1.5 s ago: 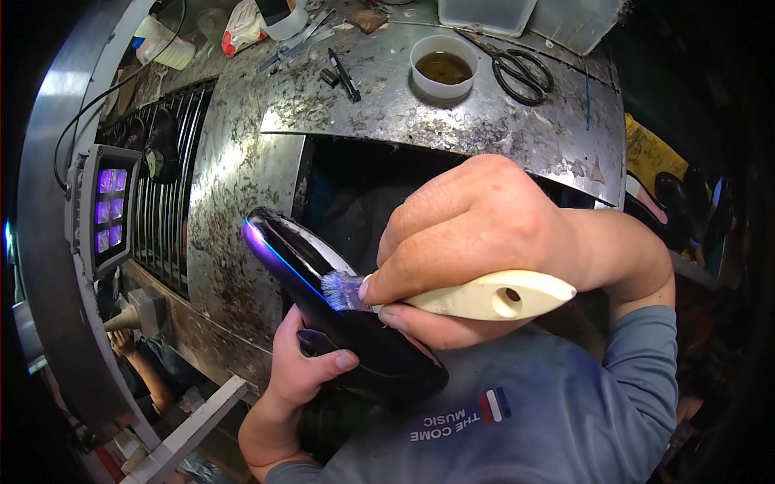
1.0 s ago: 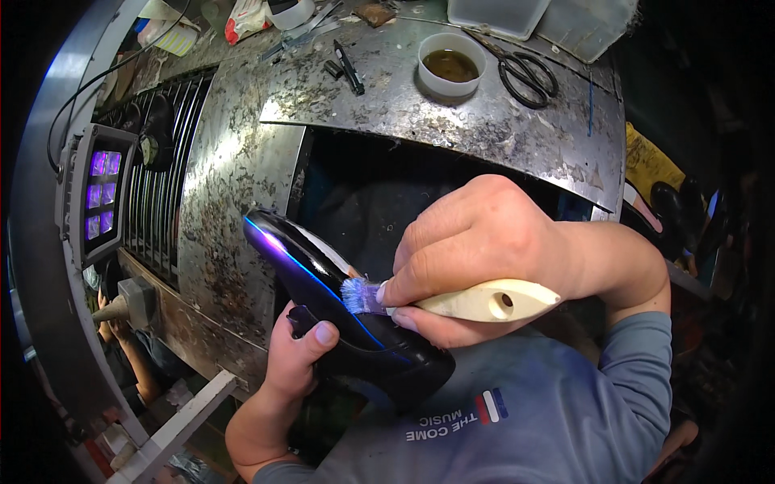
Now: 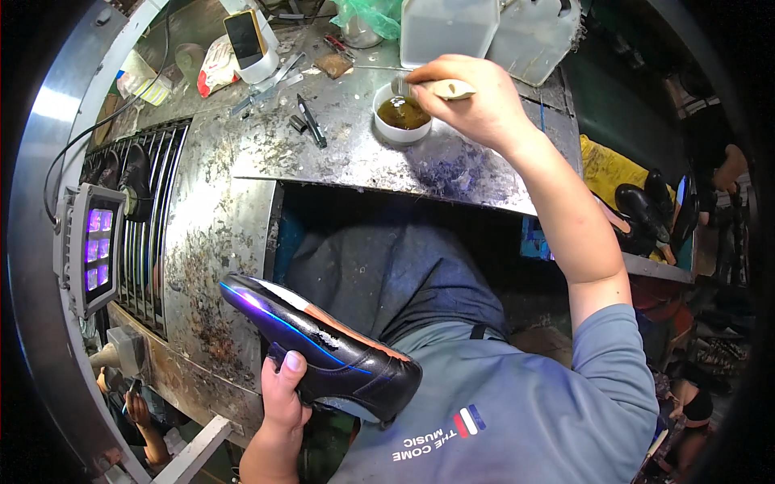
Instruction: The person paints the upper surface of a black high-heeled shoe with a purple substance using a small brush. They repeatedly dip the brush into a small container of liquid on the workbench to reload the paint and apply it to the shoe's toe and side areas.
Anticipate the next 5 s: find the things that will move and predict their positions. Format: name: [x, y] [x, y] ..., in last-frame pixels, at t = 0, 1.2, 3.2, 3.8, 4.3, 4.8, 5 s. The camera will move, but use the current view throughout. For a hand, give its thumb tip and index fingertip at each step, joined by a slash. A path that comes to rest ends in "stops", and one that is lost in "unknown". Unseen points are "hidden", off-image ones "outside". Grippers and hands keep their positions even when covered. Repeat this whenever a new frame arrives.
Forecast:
cream-handled paint brush: [434, 88] [383, 320] [478, 369] [438, 101] [431, 91] [430, 121] [412, 249]
black leather shoe: [325, 348] [323, 352] [325, 343] [327, 336] [322, 330] stops
left hand: [288, 352]/[306, 328] [299, 353]/[312, 321] [274, 327]/[319, 297] [321, 327]/[374, 310] [339, 327]/[371, 308] [340, 328]/[375, 308] [338, 329]/[365, 313]
right hand: [415, 94]/[412, 79] [353, 327]/[339, 314] [456, 370]/[436, 346] [423, 109]/[420, 97] [412, 100]/[411, 88] [408, 137]/[401, 116] [377, 264]/[367, 251]

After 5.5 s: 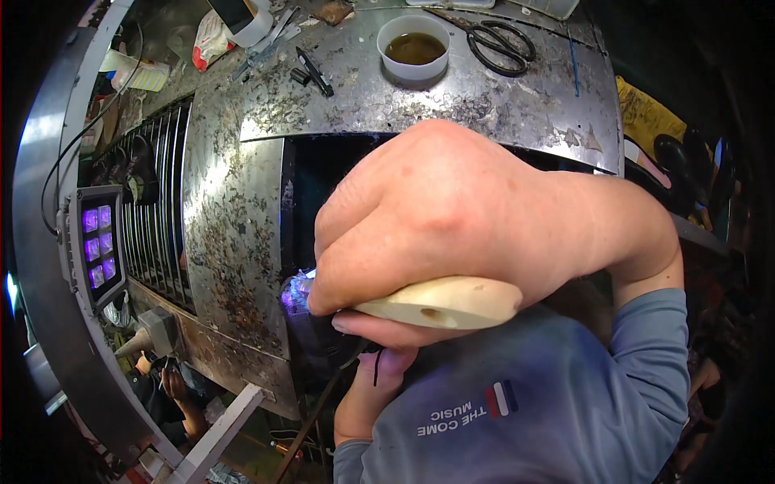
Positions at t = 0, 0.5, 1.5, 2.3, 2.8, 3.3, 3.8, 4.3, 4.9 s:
cream-handled paint brush: [394, 302] [399, 301] [429, 264] [470, 177] [471, 147] [555, 129] [634, 148] [698, 155] [442, 180]
black leather shoe: [325, 333] [324, 338] [340, 326] [199, 264] [157, 180] [160, 160] [154, 167] stops
black leather shoe: [648, 169] [648, 169] [648, 169] [648, 169] [648, 169] [648, 169] [643, 170] [687, 149] [361, 262]
left hand: [372, 291]/[377, 299] [380, 298]/[378, 311] [386, 307]/[401, 309] [199, 283]/[186, 265] [157, 177]/[142, 187] [152, 171]/[141, 172] [233, 248]/[213, 235] [329, 261]/[314, 240] [416, 296]/[365, 234]
right hand: [372, 308]/[366, 291] [377, 322]/[363, 308] [402, 287]/[385, 285] [462, 201]/[441, 174] [466, 169]/[452, 143] [529, 137]/[523, 104] [623, 178]/[632, 139] [664, 163]/[699, 140] [433, 276]/[416, 143]

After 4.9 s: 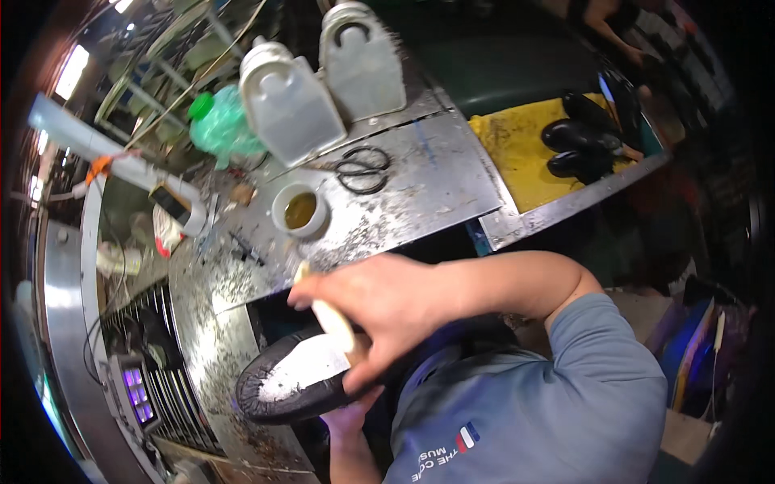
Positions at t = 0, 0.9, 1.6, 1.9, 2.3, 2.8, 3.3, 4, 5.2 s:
cream-handled paint brush: [325, 309] [289, 185] [315, 268] [303, 348] [300, 358] [323, 363] [344, 379] [347, 383] [307, 384]
black leather shoe: [309, 373] [333, 432] [315, 424] [319, 428] [318, 429] [316, 429] [314, 422] [315, 417] [312, 413]
left hand: [376, 386]/[321, 355] [349, 413]/[319, 406] [305, 441]/[299, 431] [311, 445]/[307, 435] [316, 447]/[310, 437] [306, 441]/[302, 430] [288, 425]/[278, 413] [309, 422]/[265, 401] [351, 443]/[323, 410]
right hand: [349, 366]/[298, 295] [277, 197]/[274, 188] [311, 291]/[296, 278] [296, 373]/[283, 360] [289, 384]/[285, 373] [315, 392]/[308, 390] [331, 404]/[321, 401] [325, 403]/[313, 401] [289, 394]/[272, 392]

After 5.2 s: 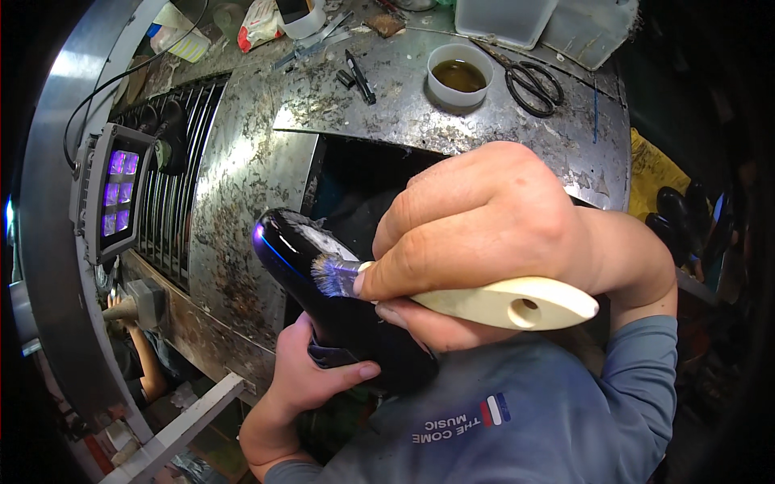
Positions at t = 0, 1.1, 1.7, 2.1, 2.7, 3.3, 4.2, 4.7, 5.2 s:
cream-handled paint brush: [451, 296] [450, 287] [474, 71] [498, 67] [454, 238] [443, 297] [482, 313] [500, 327] [486, 340]
black leather shoe: [339, 305] [350, 305] [362, 311] [361, 306] [365, 306] [348, 302] [345, 302] [345, 296] [332, 280]
left hand: [376, 367]/[353, 307] [329, 327]/[344, 280] [321, 316]/[340, 286] [319, 306]/[340, 279] [341, 313]/[352, 279] [338, 311]/[344, 280] [306, 299]/[335, 275] [323, 300]/[339, 268] [306, 295]/[339, 267]
right hand: [398, 295]/[380, 284] [414, 302]/[405, 290] [461, 74]/[462, 64] [476, 68]/[476, 55] [411, 253]/[409, 240] [423, 308]/[413, 292] [468, 316]/[481, 294] [492, 326]/[506, 293] [514, 338]/[516, 299]

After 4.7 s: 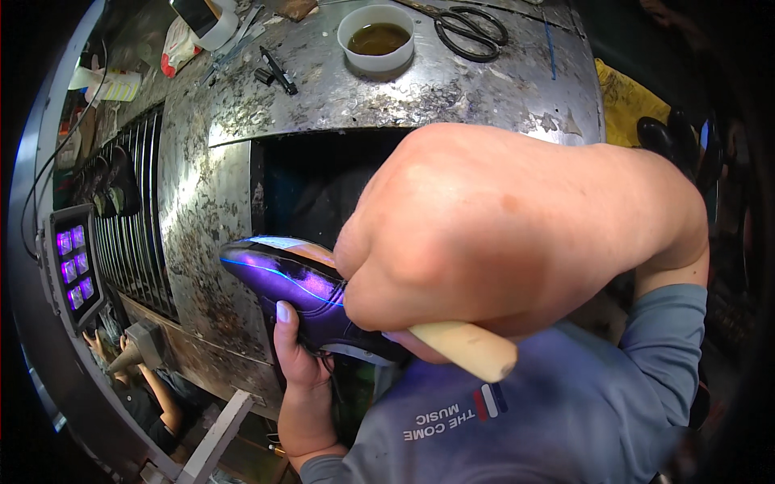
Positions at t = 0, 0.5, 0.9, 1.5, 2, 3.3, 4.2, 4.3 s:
cream-handled paint brush: [438, 335] [419, 355] [446, 376] [476, 387] [421, 13] [344, 235] [339, 313] [340, 312]
black leather shoe: [309, 300] [300, 286] [295, 288] [316, 301] [319, 300] [302, 324] [292, 355] [292, 354]
left hand: [285, 310]/[298, 271] [271, 307]/[300, 270] [271, 299]/[306, 261] [295, 291]/[331, 258] [325, 298]/[375, 259] [330, 307]/[354, 282] [345, 311]/[344, 323] [344, 313]/[342, 325]
right hand: [432, 332]/[439, 294] [459, 345]/[454, 299] [462, 366]/[456, 309] [437, 364]/[431, 324] [400, 26]/[399, 9] [304, 259]/[288, 238] [313, 338]/[309, 321] [315, 339]/[310, 324]

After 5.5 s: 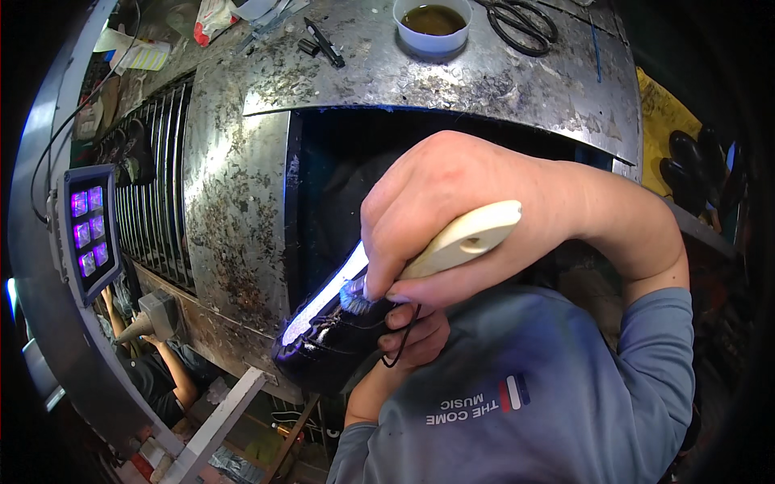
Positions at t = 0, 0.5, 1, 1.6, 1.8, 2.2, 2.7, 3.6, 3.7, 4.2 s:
cream-handled paint brush: [434, 257] [467, 159] [528, 115] [485, 43] [532, 101] [689, 131] [702, 124] hidden hidden [532, 54]
black leather shoe: [339, 324] [311, 310] [165, 198] [165, 145] [162, 136] [153, 138] stops
black leather shoe: [716, 158] [716, 158] [716, 158] [716, 158] [716, 158] [716, 158] [715, 161] hidden [739, 305] [401, 271]
left hand: [381, 302]/[399, 305] [255, 316]/[293, 270] [159, 203]/[149, 208] [160, 141]/[142, 155] [153, 148]/[140, 153] [194, 200]/[172, 195] [266, 244]/[237, 233] [429, 222]/[415, 144] [458, 263]/[449, 132] [390, 323]/[386, 241]
right hand: [401, 289]/[381, 288] [455, 190]/[431, 161] [529, 140]/[511, 108] [470, 67]/[456, 42] [501, 115]/[492, 86] [682, 122]/[681, 108] [692, 120]/[713, 131] unknown

